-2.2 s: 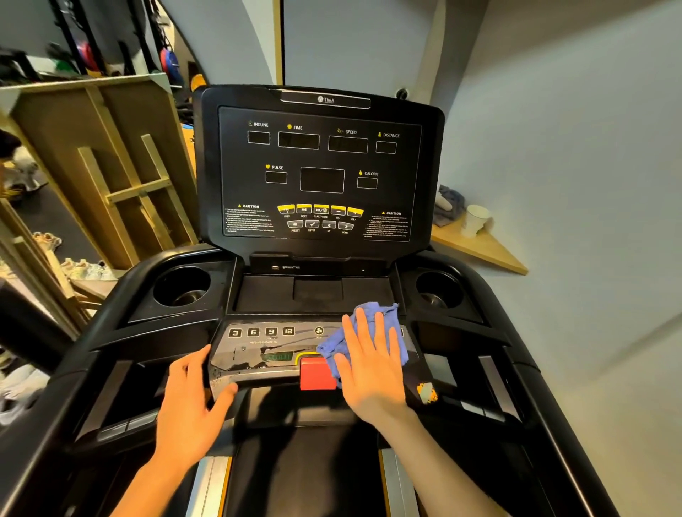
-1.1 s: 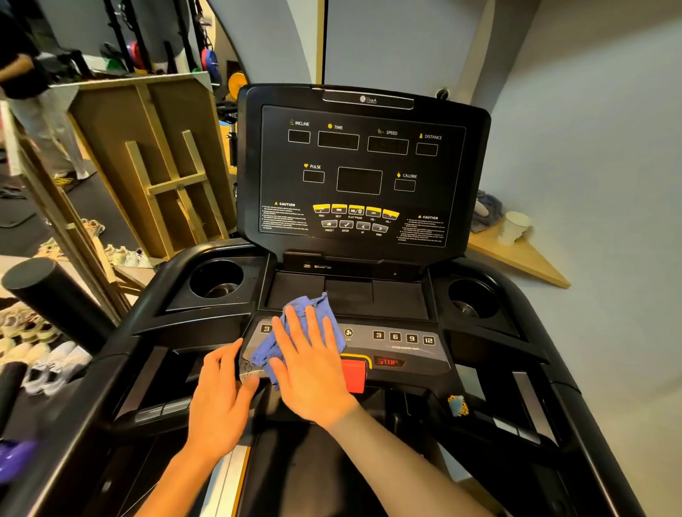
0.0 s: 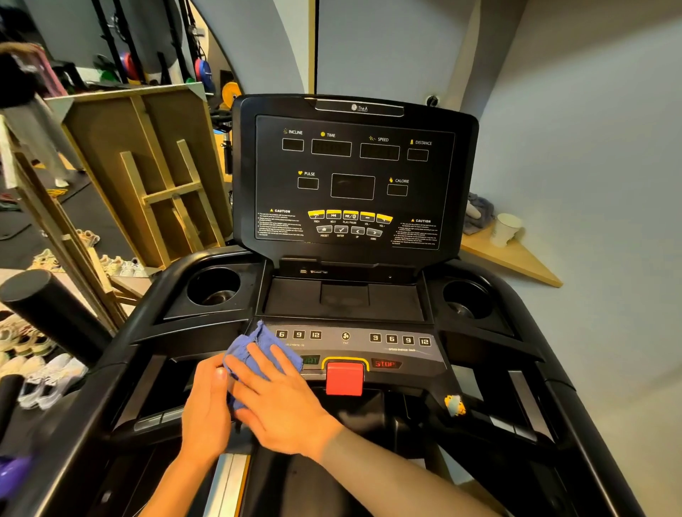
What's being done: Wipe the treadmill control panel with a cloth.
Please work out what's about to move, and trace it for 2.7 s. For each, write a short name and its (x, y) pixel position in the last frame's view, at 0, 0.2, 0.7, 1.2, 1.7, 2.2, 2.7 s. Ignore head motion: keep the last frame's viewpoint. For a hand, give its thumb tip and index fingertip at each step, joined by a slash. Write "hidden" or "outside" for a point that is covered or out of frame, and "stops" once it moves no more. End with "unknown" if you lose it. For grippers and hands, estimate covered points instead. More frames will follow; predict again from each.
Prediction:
blue cleaning cloth: (260, 358) (262, 367) (301, 378) (360, 375) (425, 377) (435, 383) (419, 350)
left hand: (220, 368)/(237, 357) (221, 370)/(235, 357) (222, 369)/(236, 353) (231, 372)/(234, 354) (236, 376)/(233, 355) stops
right hand: (241, 408)/(232, 373) (250, 414)/(236, 383) (296, 416)/(276, 381) (352, 402)/(346, 369) (418, 408)/(415, 362) (426, 393)/(435, 370) (399, 338)/(423, 323)

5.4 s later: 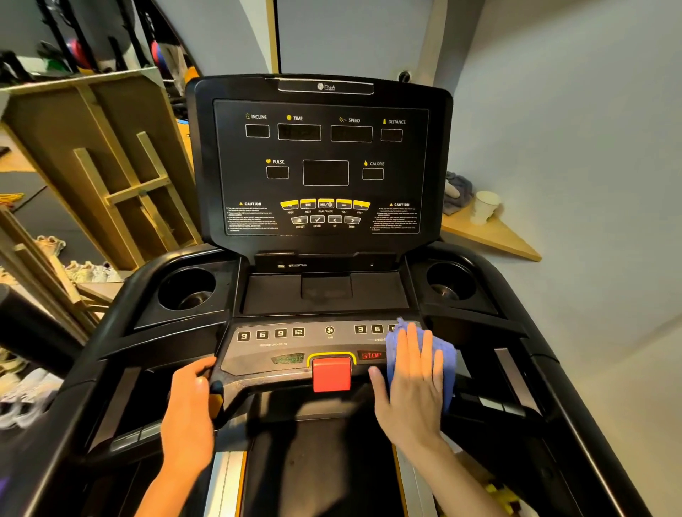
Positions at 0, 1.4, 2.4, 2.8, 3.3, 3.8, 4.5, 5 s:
blue cleaning cloth: (421, 360) (273, 368) (447, 377) (462, 387) (474, 401) (418, 339) (347, 333) (265, 352)
left hand: (202, 377)/(216, 358) (191, 375)/(212, 359) (197, 377)/(208, 365) (198, 382)/(212, 366) (199, 379)/(209, 362) (203, 378)/(211, 361) (199, 380)/(209, 364) (212, 415)/(209, 386)
right hand: (374, 363)/(404, 334) (280, 404)/(238, 389) (445, 418)/(414, 380) (477, 407)/(437, 397) (492, 414)/(458, 395) (427, 344)/(425, 305) (307, 391)/(323, 331) (244, 386)/(221, 345)

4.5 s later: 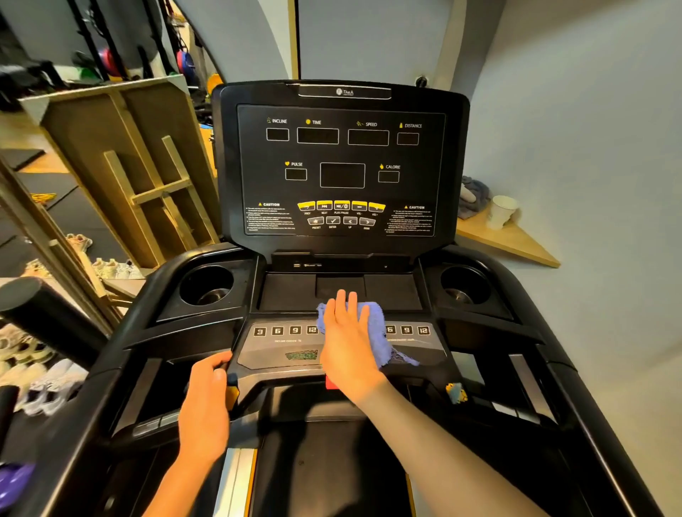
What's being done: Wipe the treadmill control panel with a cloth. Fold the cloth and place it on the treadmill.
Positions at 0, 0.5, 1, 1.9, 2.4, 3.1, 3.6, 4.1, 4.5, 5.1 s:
blue cleaning cloth: (360, 333) (280, 348) (302, 376) (457, 376) (466, 348) (364, 297) (321, 284) (339, 276) (343, 287) (345, 287)
left hand: (217, 372)/(227, 357) (229, 406)/(227, 378) (247, 424)/(233, 382) (276, 377)/(261, 340) (296, 372)/(288, 339) (373, 332)/(369, 307) (309, 260)/(315, 252) (316, 260)/(315, 268) (319, 267)/(302, 283) (325, 294)/(333, 296)
right hand: (319, 388)/(337, 331) (259, 380)/(238, 339) (304, 415)/(264, 405) (465, 405)/(418, 387) (468, 342)/(435, 323) (370, 293)/(357, 255) (342, 293)/(343, 283) (365, 266)/(366, 269) (372, 274)/(374, 278) (363, 297)/(371, 285)

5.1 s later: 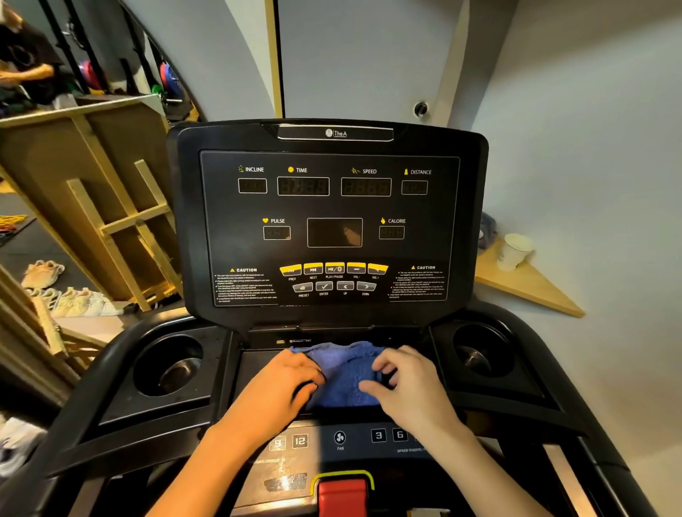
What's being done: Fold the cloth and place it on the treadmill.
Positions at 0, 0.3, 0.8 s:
left hand: (315, 386)/(325, 385) (316, 387)/(324, 363) (324, 385)/(332, 367)
right hand: (362, 386)/(373, 371) (377, 371)/(372, 351) (363, 367)/(360, 348)

